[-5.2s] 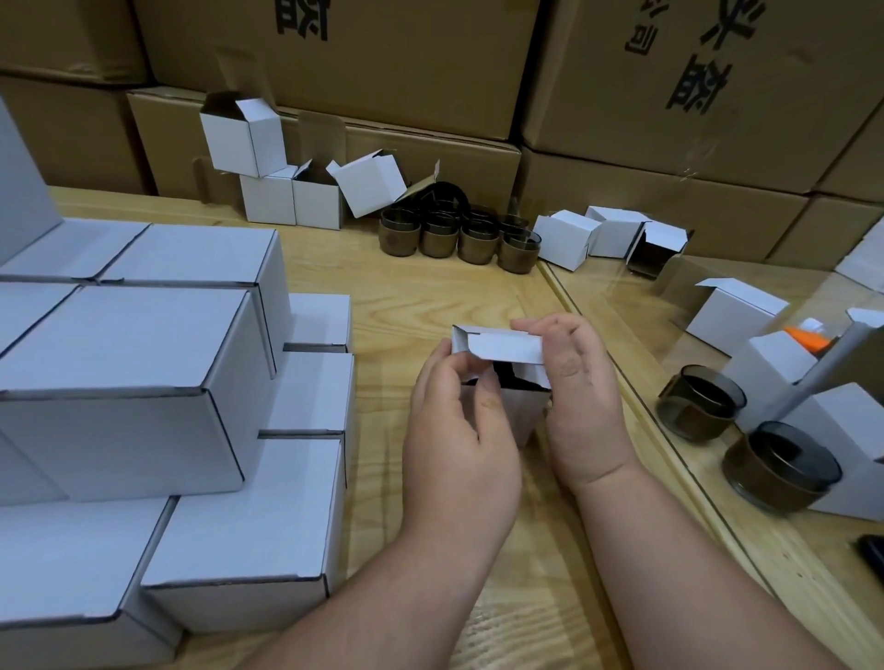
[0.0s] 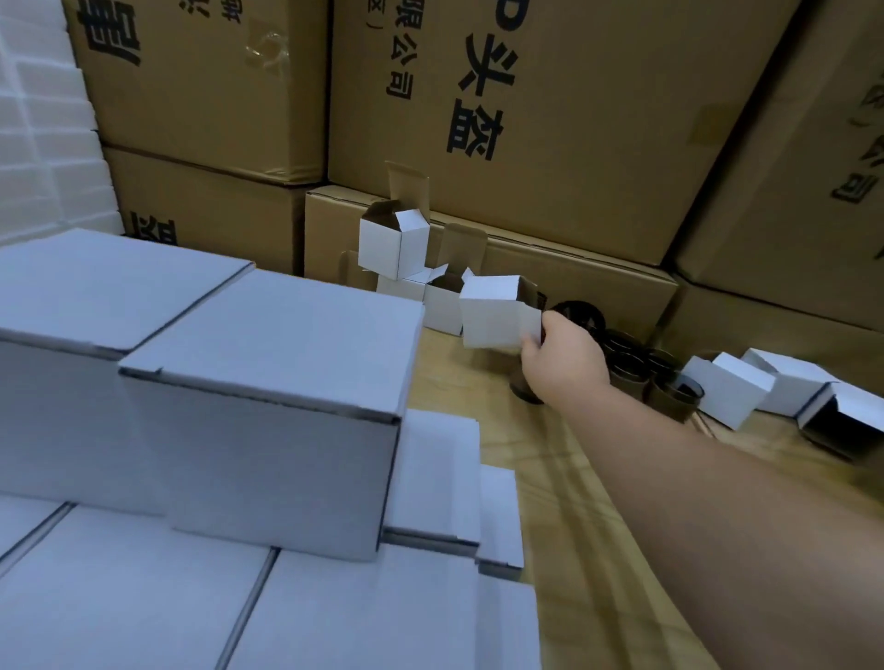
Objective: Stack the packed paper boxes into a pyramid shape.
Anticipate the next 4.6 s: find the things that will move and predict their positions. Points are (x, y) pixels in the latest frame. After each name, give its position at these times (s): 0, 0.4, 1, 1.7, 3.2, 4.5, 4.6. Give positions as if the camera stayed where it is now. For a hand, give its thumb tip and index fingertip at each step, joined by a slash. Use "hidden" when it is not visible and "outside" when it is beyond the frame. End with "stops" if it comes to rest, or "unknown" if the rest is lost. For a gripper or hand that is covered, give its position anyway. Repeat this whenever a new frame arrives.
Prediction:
white paper box: hidden hidden (841, 510) (767, 553) (768, 635) outside outside

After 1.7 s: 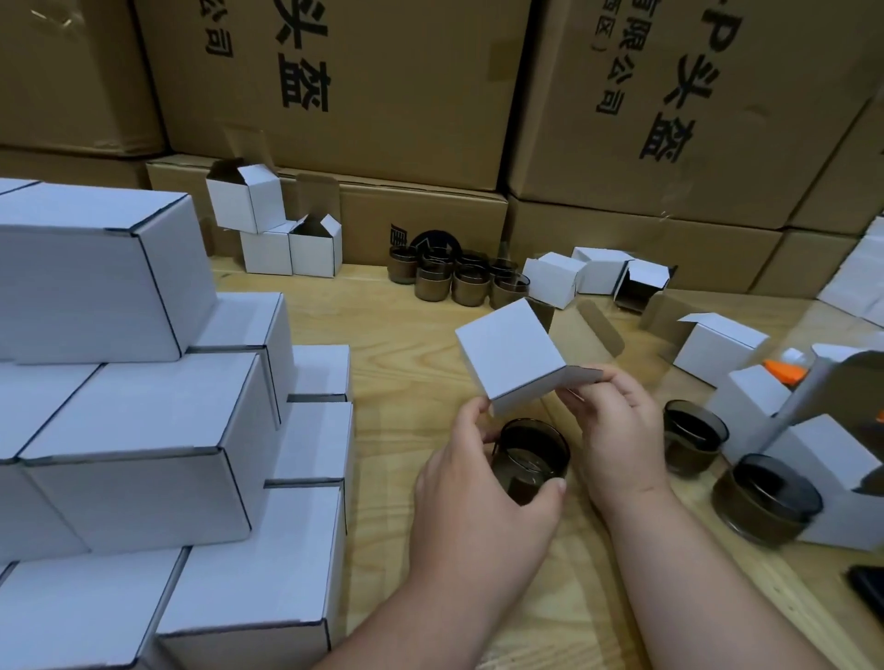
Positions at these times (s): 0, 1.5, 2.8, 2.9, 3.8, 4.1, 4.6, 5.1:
white paper box: (522, 355) (492, 383) (500, 442) (499, 443) (502, 462) (503, 457) (518, 470) (512, 466)
smoked glass cup with brown band: (529, 460) (530, 461) (579, 506) (579, 506) (559, 384) (542, 384) (543, 410) (515, 446)
left hand: (570, 484)/(498, 394) (515, 443)/(455, 356) (496, 423)/(425, 376) (493, 427)/(418, 382) (540, 440)/(468, 377) (535, 432)/(467, 377) (474, 417)/(457, 374) (490, 422)/(476, 401)
right hand: (578, 385)/(562, 374) (571, 377)/(546, 378) (566, 559)/(563, 441) (562, 543)/(557, 444) (555, 435)/(561, 411) (552, 436)/(542, 409) (562, 440)/(545, 426) (528, 457)/(508, 472)

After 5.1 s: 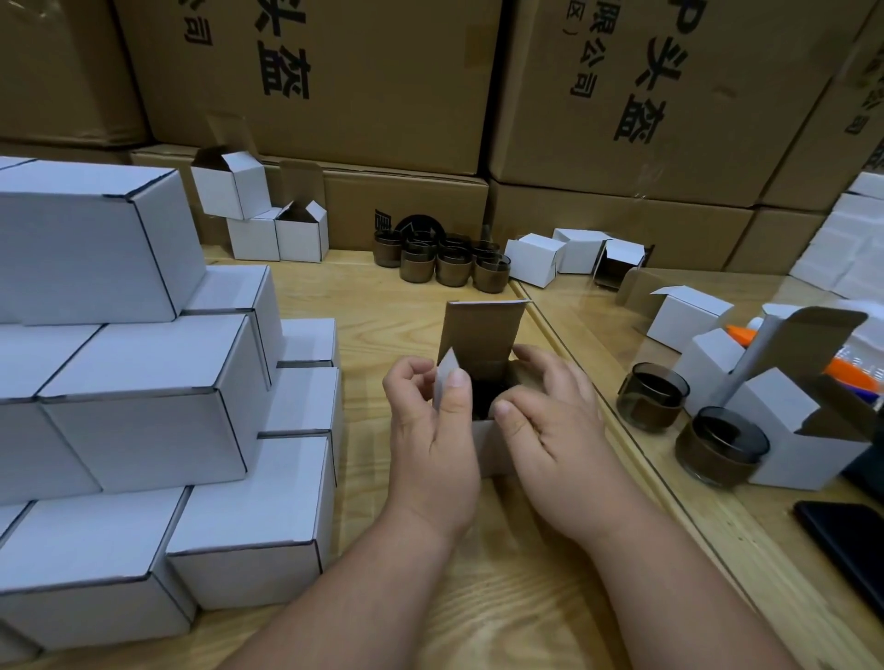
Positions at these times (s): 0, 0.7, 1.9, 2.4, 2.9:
left hand: (461, 372)/(449, 357) (474, 393)/(456, 334) (464, 421)/(490, 394) unknown
right hand: (499, 408)/(482, 424) (533, 395)/(532, 339) (508, 425)/(518, 405) unknown

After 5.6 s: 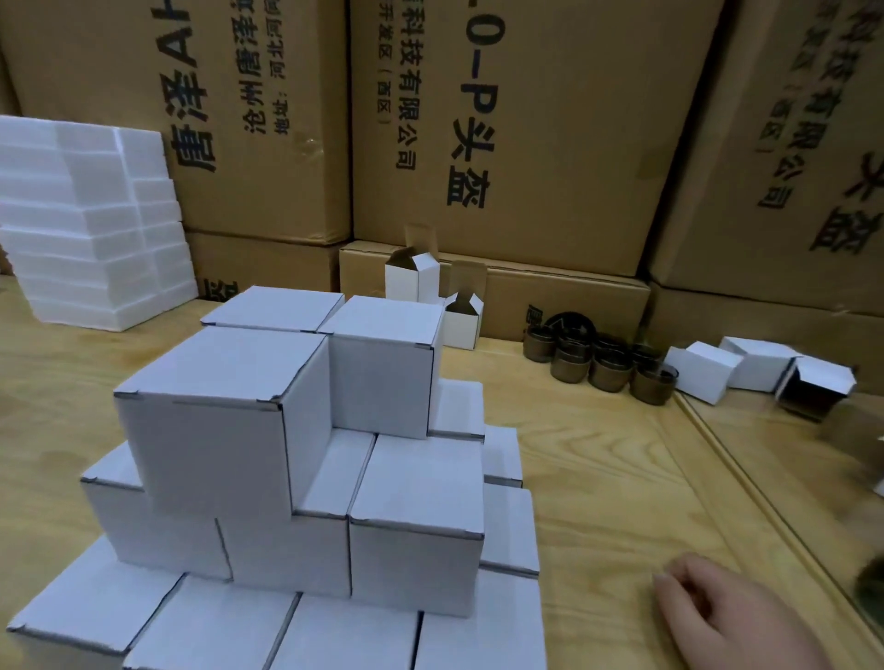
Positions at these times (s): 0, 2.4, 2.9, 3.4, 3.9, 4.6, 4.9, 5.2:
white paper box: (412, 279) hidden hidden hidden (710, 564) (706, 573) (695, 563) (721, 604)
smoked glass cup with brown band: (540, 344) hidden hidden hidden (823, 659) (880, 648) (883, 661) (848, 609)

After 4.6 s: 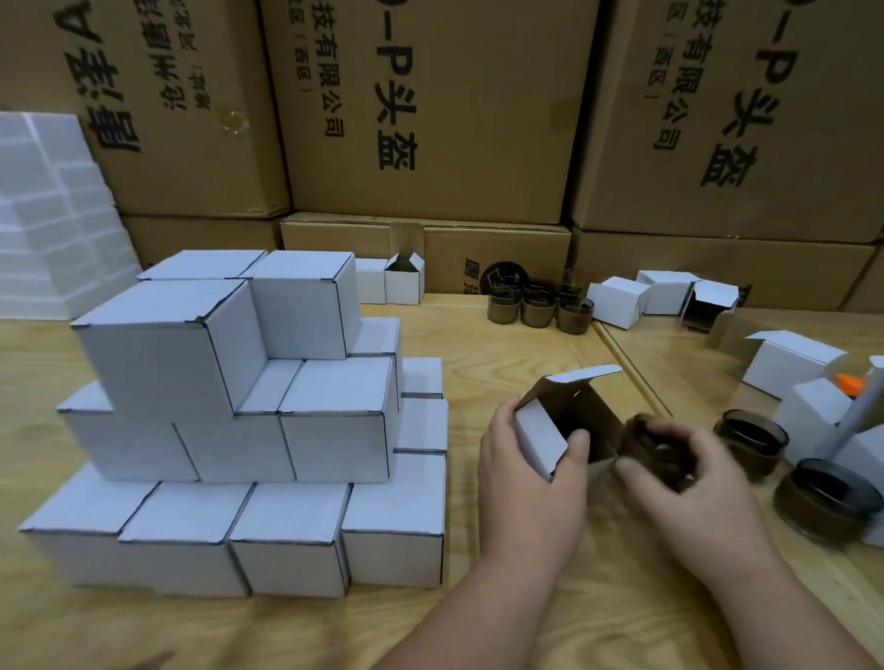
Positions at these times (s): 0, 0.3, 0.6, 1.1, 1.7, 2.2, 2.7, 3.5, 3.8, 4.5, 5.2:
white paper box: (564, 431) (559, 427) (574, 451) (567, 454) (573, 468) (580, 475) (572, 477) (578, 480) (572, 479) stops
smoked glass cup with brown band: (658, 452) (610, 432) (624, 422) (598, 437) (579, 459) (579, 459) hidden hidden hidden hidden hidden
left hand: (586, 436)/(519, 389) (588, 448)/(540, 398) (558, 431)/(546, 399) (547, 432)/(525, 405) (553, 434)/(530, 415) (533, 425)/(531, 410) (538, 434)/(531, 395) (532, 427)/(542, 418) (525, 452)/(538, 438) (549, 434)/(541, 410) (545, 469)/(538, 417)
right hand: (617, 459)/(647, 424) (593, 453)/(631, 403) (601, 429)/(611, 423) (570, 452)/(589, 458) (583, 452)/(599, 469) (663, 421)/(626, 409) (605, 439)/(620, 393) (635, 435)/(593, 420) (596, 468)/(585, 442) (591, 458)/(585, 430) (581, 473)/(582, 441)

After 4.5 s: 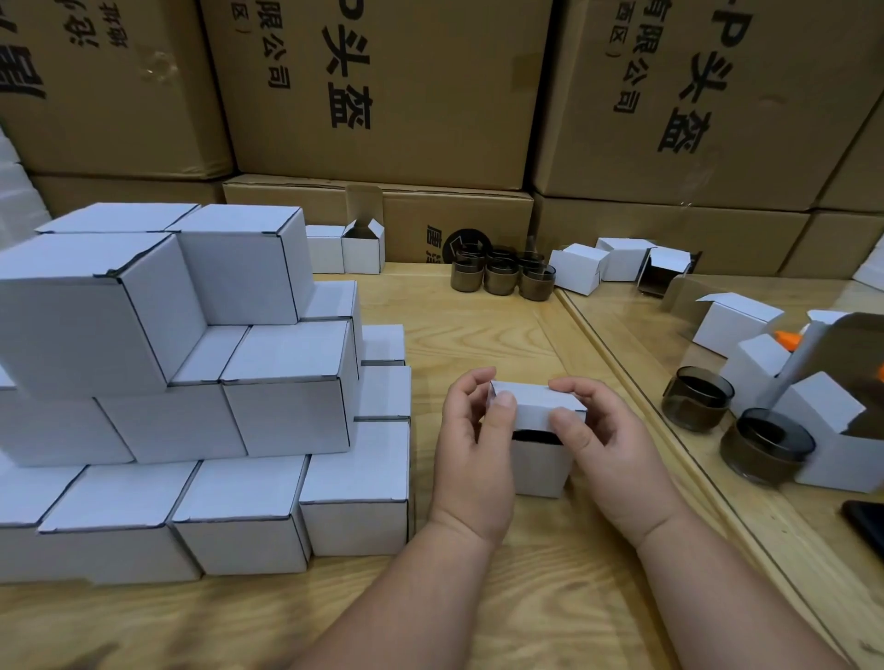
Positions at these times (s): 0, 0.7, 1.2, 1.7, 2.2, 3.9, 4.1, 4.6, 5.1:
white paper box: (535, 438) (530, 437) (545, 422) (432, 309) (263, 301) stops
left hand: (513, 393)/(505, 371) (510, 429)/(502, 378) (553, 455)/(565, 410) unknown
right hand: (555, 416)/(549, 390) (545, 431)/(546, 400) (534, 471)/(544, 403) (407, 364)/(454, 239) (188, 353)/(266, 198) (356, 231)/(376, 214) (487, 320)/(453, 322) unknown

